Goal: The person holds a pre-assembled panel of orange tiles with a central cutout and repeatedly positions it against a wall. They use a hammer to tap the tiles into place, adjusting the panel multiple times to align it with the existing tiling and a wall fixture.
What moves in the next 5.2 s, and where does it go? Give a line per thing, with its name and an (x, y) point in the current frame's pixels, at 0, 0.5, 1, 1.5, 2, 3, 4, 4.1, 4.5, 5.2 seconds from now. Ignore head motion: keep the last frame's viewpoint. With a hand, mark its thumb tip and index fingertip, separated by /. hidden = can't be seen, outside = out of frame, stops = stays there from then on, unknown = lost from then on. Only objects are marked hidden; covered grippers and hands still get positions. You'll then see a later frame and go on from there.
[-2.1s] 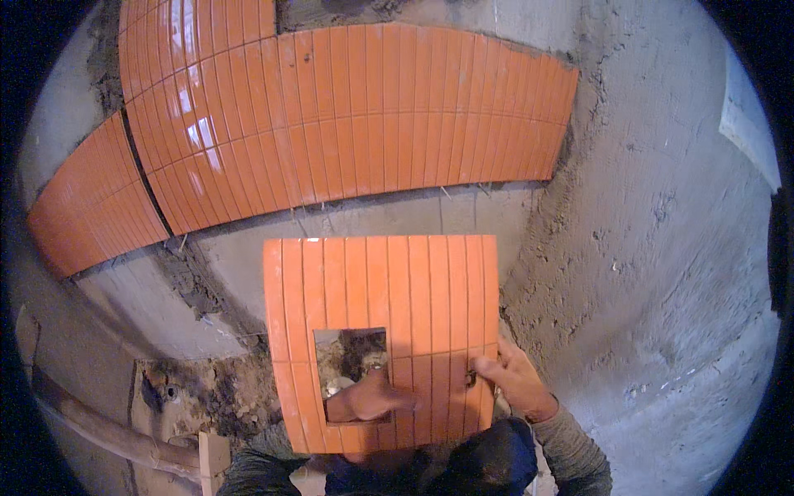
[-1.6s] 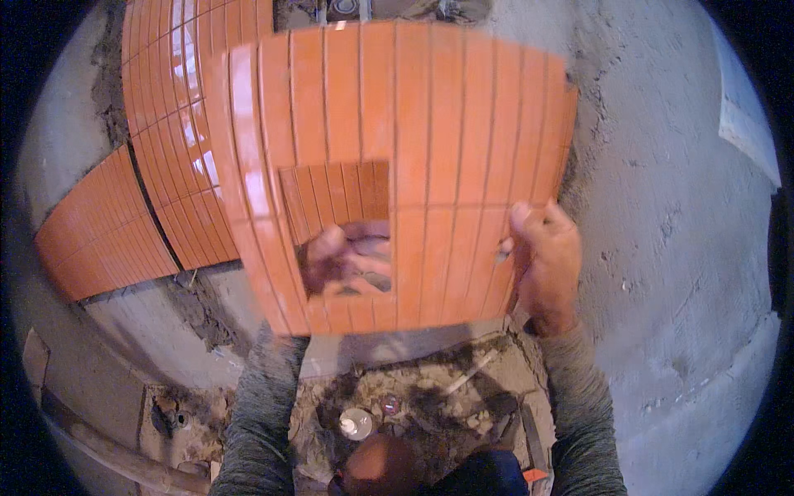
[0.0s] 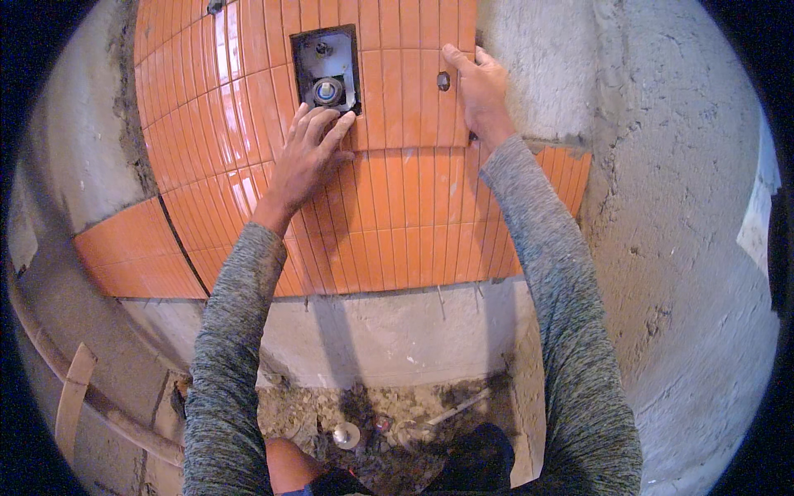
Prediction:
right hand: (446, 48)/(444, 48) (439, 51)/(440, 51) (445, 61)/(446, 52) (455, 86)/(458, 81) (455, 82)/(461, 75) (452, 73)/(457, 64) (448, 82)/(443, 77) (448, 84)/(445, 81) stops

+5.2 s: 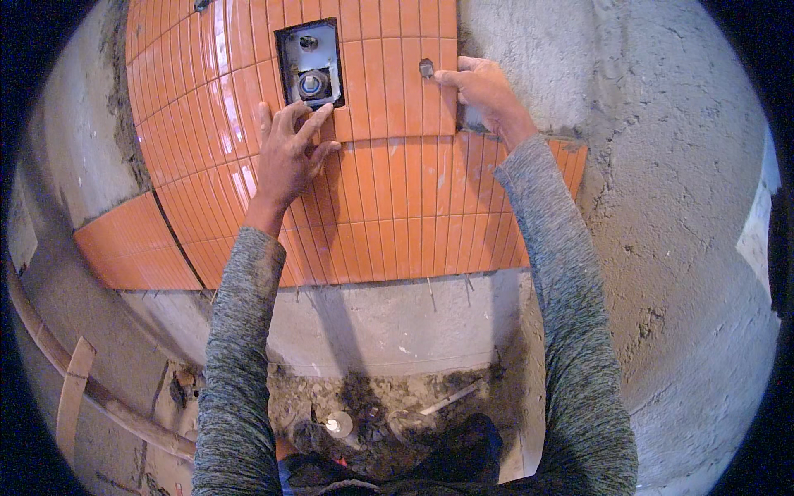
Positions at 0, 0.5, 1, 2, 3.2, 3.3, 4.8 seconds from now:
orange tile panel with cutouts: (349, 52) (348, 51) (350, 50) (338, 299) (344, 434) (346, 438) (362, 456)
left hand: (331, 145)/(330, 105) (331, 145)/(330, 106) (333, 145)/(331, 105) (388, 365)/(375, 345) (362, 413)/(372, 407) (367, 415)/(375, 411) (375, 409)/(380, 416)
right hand: (436, 76)/(439, 75) (438, 75)/(434, 72) (439, 73)/(436, 71) (466, 284)/(466, 242) (376, 402)/(374, 371) (378, 404)/(376, 373) (504, 462)/(509, 461)

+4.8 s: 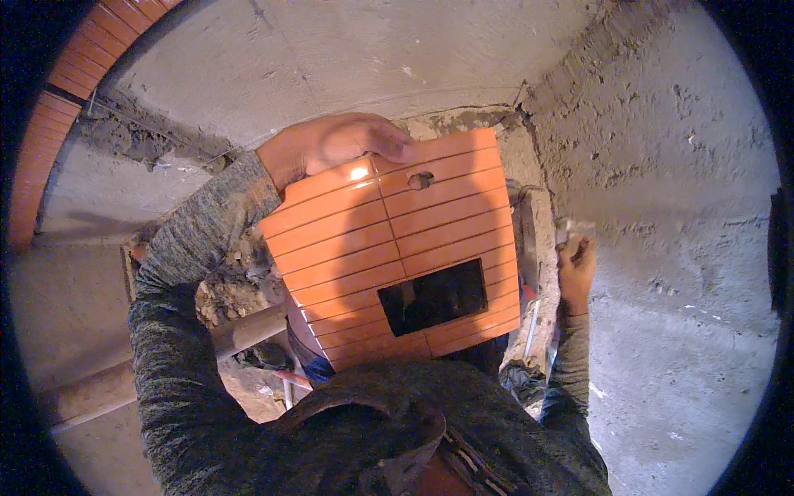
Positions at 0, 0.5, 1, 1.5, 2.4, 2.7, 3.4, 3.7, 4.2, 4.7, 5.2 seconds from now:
hammer with wooden handle: (573, 236) (504, 176) (482, 185) (496, 182) (495, 180) (479, 184) (477, 187) (500, 178) (491, 182) stops
left hand: (407, 157)/(412, 172) (429, 154)/(426, 173) (432, 153)/(422, 172) (427, 156)/(423, 175) (414, 149)/(422, 159) (417, 149)/(428, 157) (422, 149)/(430, 166) (408, 153)/(416, 162) (400, 169)/(417, 161) (406, 157)/(418, 156) (424, 149)/(431, 162)
right hand: (562, 242)/(565, 241) (480, 188)/(494, 166) (463, 193)/(475, 178) (465, 194)/(479, 178) (472, 189)/(487, 182) (461, 190)/(472, 181) (464, 193)/(471, 182) (478, 186)/(494, 183) (470, 189)/(482, 177) (473, 184)/(487, 172) (464, 185)/(479, 177)

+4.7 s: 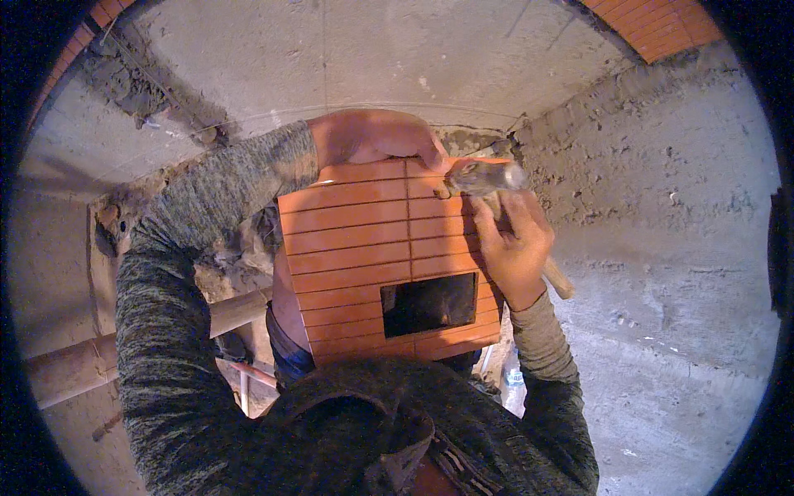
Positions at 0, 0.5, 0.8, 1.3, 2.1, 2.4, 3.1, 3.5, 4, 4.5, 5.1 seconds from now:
hammer with wooden handle: (498, 201) (494, 201) (498, 202) (494, 204) (488, 208) (489, 210) (476, 207) (479, 207) (488, 206) (492, 207) (484, 204)
left hand: (417, 168)/(426, 168) (435, 164)/(438, 176) (423, 170)/(432, 170) (436, 167)/(427, 176) (427, 158)/(432, 169) (430, 167)/(433, 174) (428, 168)/(432, 176) (425, 175)/(429, 174) (424, 177)/(438, 169) (436, 171)/(437, 181) (421, 174)/(434, 180)
right hand: (479, 205)/(494, 196) (470, 204)/(486, 199) (476, 205)/(490, 200) (472, 207)/(486, 196) (466, 207)/(479, 203) (468, 209)/(482, 200) (465, 211)/(477, 201) (467, 212)/(478, 206) (471, 208)/(485, 206) (473, 211)/(484, 201) (466, 206)/(477, 201)

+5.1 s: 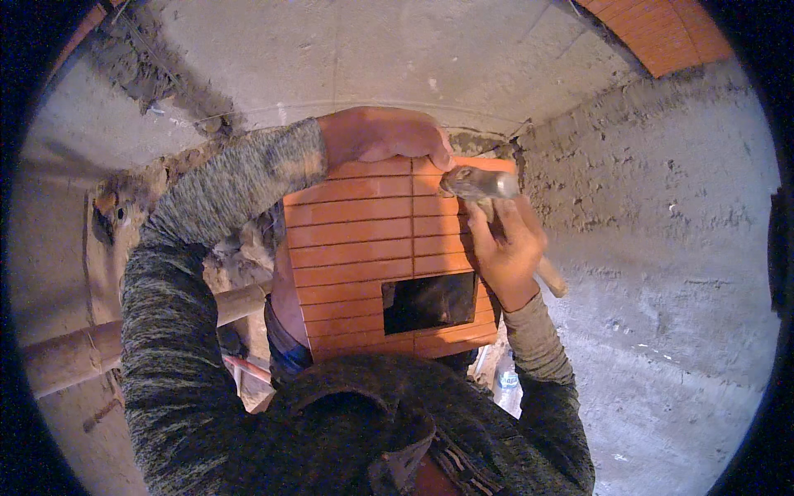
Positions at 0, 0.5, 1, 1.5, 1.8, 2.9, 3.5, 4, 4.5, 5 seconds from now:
orange tile panel with cutouts: (404, 255) (404, 254) (403, 255) (404, 254) (402, 254) (402, 250) (516, 226) hidden hidden hidden
hammer with wooden handle: (490, 206) (479, 205) (494, 207) (546, 201) (537, 213) hidden hidden hidden hidden hidden
left hand: (429, 173)/(441, 179) (431, 168)/(438, 177) (434, 160)/(437, 170) (446, 157)/(449, 170) (443, 178)/(429, 177) (384, 193)/(378, 182) (304, 124)/(321, 121) (465, 9)/(442, 2) unknown
right hand: (473, 207)/(484, 202) (468, 209)/(480, 203) (470, 212)/(486, 199) (528, 194)/(541, 194) (521, 217)/(525, 216) (421, 172)/(422, 166) (554, 176)/(547, 158) unknown

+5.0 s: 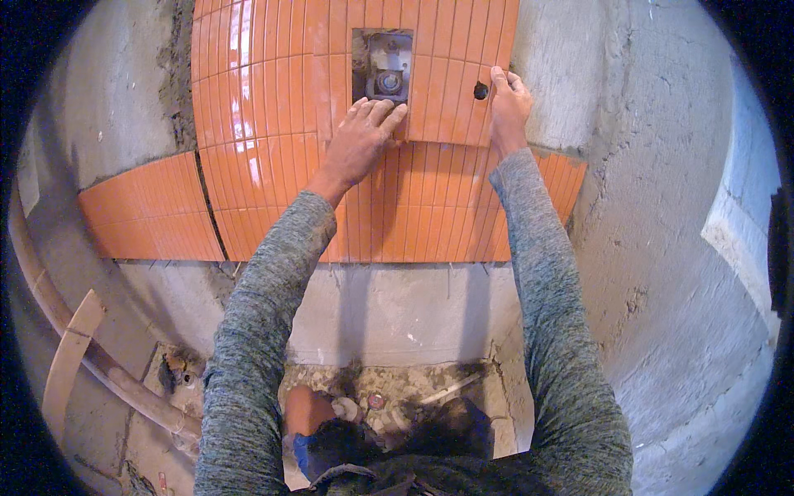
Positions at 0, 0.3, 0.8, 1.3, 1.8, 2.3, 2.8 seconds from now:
right hand: (496, 66)/(493, 70) (491, 68)/(489, 71) (487, 68)/(486, 71) (489, 76)/(488, 76) (488, 83)/(490, 79) (490, 84)/(491, 79) (485, 95)/(484, 87)

